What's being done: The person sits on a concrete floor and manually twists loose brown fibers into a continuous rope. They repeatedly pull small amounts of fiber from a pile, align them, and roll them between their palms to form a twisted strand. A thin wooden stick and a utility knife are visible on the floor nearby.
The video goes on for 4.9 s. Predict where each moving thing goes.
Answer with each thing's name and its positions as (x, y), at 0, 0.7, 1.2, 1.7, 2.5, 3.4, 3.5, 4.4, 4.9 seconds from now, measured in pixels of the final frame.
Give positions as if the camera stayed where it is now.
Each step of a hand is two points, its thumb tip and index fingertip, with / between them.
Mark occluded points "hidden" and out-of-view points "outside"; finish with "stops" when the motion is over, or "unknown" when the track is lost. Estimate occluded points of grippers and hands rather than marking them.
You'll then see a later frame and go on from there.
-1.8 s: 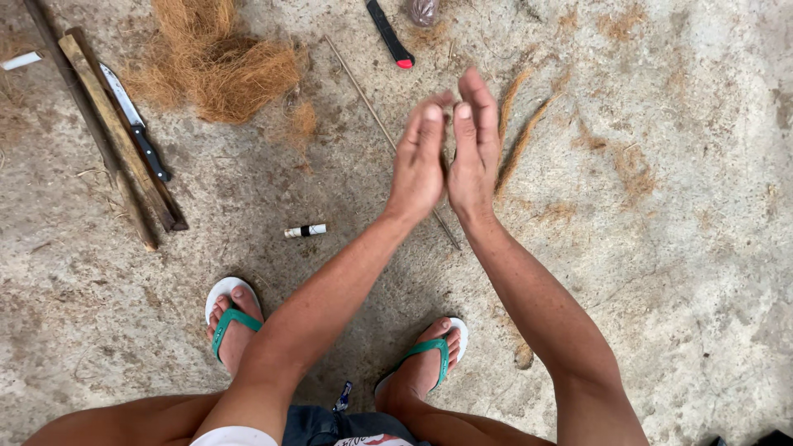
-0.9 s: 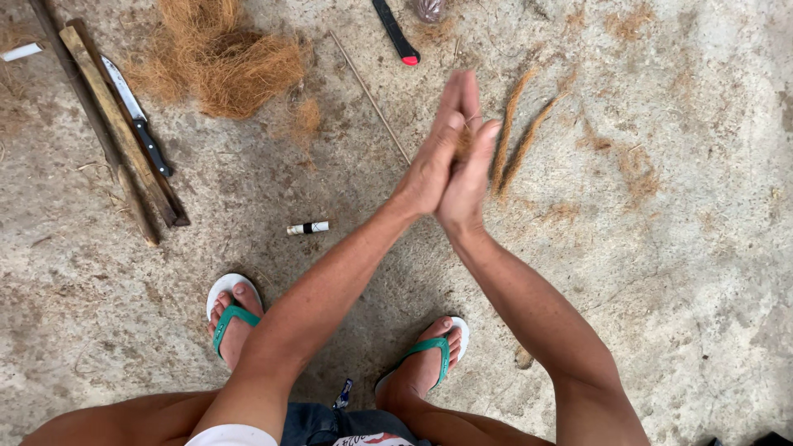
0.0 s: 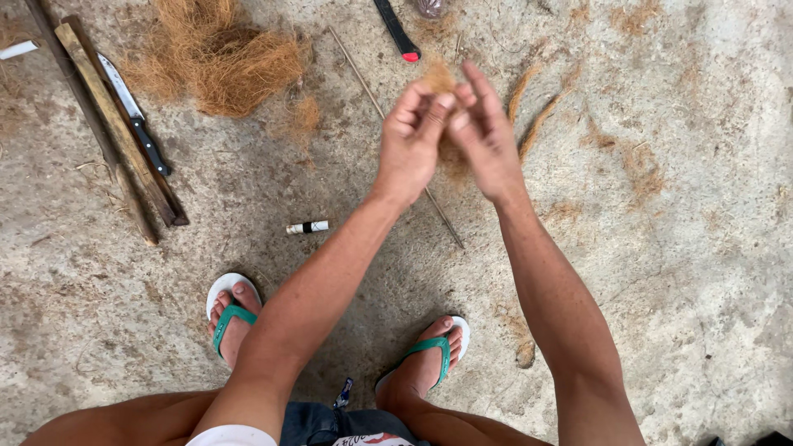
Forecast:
brown coconut fiber strand: (446, 114) (396, 111) (390, 108) (394, 103) (386, 110) (443, 138) (461, 137) (463, 97) (471, 127)
left hand: (449, 102)/(459, 90) (374, 62)/(379, 48) (367, 54)/(374, 37) (362, 53)/(369, 36) (355, 58)/(359, 43) (430, 88)/(428, 41) (451, 113)/(449, 62) (450, 97)/(449, 66) (447, 136)/(458, 85)
right hand: (465, 117)/(464, 71) (418, 167)/(416, 164) (424, 153)/(415, 146) (416, 171)/(419, 160) (442, 157)/(442, 193) (449, 152)/(437, 118) (485, 146)/(461, 108) (459, 126)/(457, 103) (500, 134)/(473, 99)

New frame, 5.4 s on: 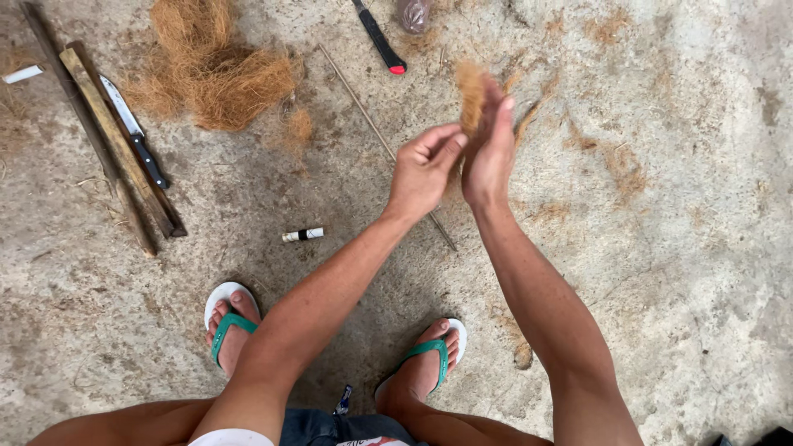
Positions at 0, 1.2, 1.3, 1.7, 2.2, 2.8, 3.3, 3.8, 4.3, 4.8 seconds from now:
brown coconut fiber strand: (467, 124) (478, 128) (450, 111) (412, 119) (492, 126) (476, 118) (452, 147) (455, 122) (415, 148) (498, 151)
left hand: (463, 142)/(470, 125) (468, 160)/(472, 141) (450, 140)/(453, 121) (390, 110)/(395, 81) (476, 168)/(480, 139) (431, 158)/(429, 132) (432, 151)/(436, 101) (448, 149)/(452, 136) (395, 99)/(391, 56) (486, 165)/(492, 132)
right hand: (516, 104)/(492, 83) (522, 109)/(495, 88) (491, 117)/(467, 95) (427, 148)/(417, 129) (528, 107)/(504, 92) (463, 120)/(457, 93) (493, 112)/(462, 80) (519, 110)/(479, 80) (434, 149)/(411, 118) (590, 83)/(558, 23)

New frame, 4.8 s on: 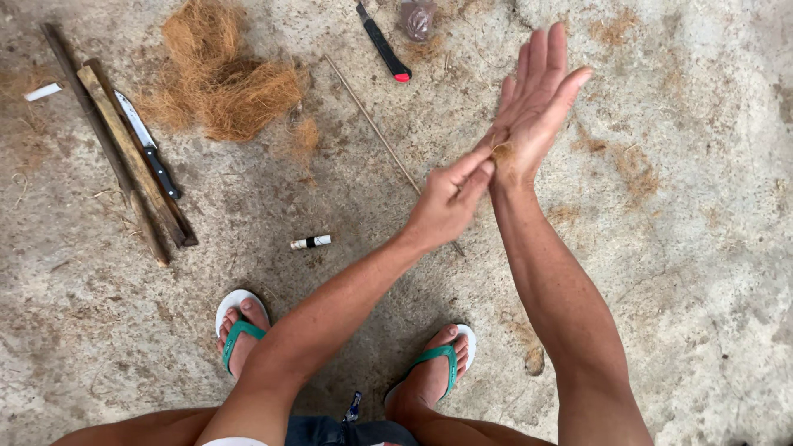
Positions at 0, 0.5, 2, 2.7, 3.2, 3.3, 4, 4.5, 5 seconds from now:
brown coconut fiber strand: (501, 155) (448, 114) (409, 139) (461, 127) (409, 138) (405, 133) (471, 130) (424, 139) (492, 141)
left hand: (489, 169)/(494, 136) (442, 123)/(442, 103) (382, 89)/(380, 50) (461, 148)/(465, 132) (382, 105)/(395, 75) (385, 109)/(394, 78) (469, 158)/(465, 133) (394, 114)/(386, 80) (481, 185)/(483, 159)
right hand: (590, 85)/(557, 26) (459, 119)/(449, 97) (421, 150)/(411, 125) (519, 104)/(487, 74) (421, 155)/(414, 135) (419, 160)/(411, 137) (516, 114)/(498, 89) (425, 155)/(414, 132) (544, 101)/(524, 74)

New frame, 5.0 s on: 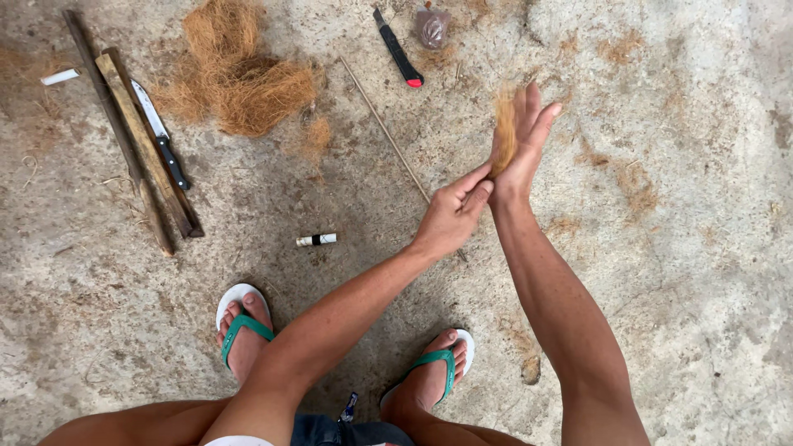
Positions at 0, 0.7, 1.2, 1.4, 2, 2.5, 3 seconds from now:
brown coconut fiber strand: (502, 149) (423, 142) (500, 146) (448, 120) (421, 158) (452, 160) (464, 166)
left hand: (489, 192)/(491, 167) (407, 131)/(406, 104) (482, 188)/(489, 167) (449, 153)/(450, 136) (403, 142)/(411, 116) (463, 193)/(469, 187) (459, 207)/(449, 196)
right hand: (556, 112)/(535, 85) (442, 158)/(425, 140) (531, 130)/(506, 113) (466, 145)/(455, 128) (433, 175)/(426, 150) (500, 137)/(475, 127) (465, 142)/(457, 136)

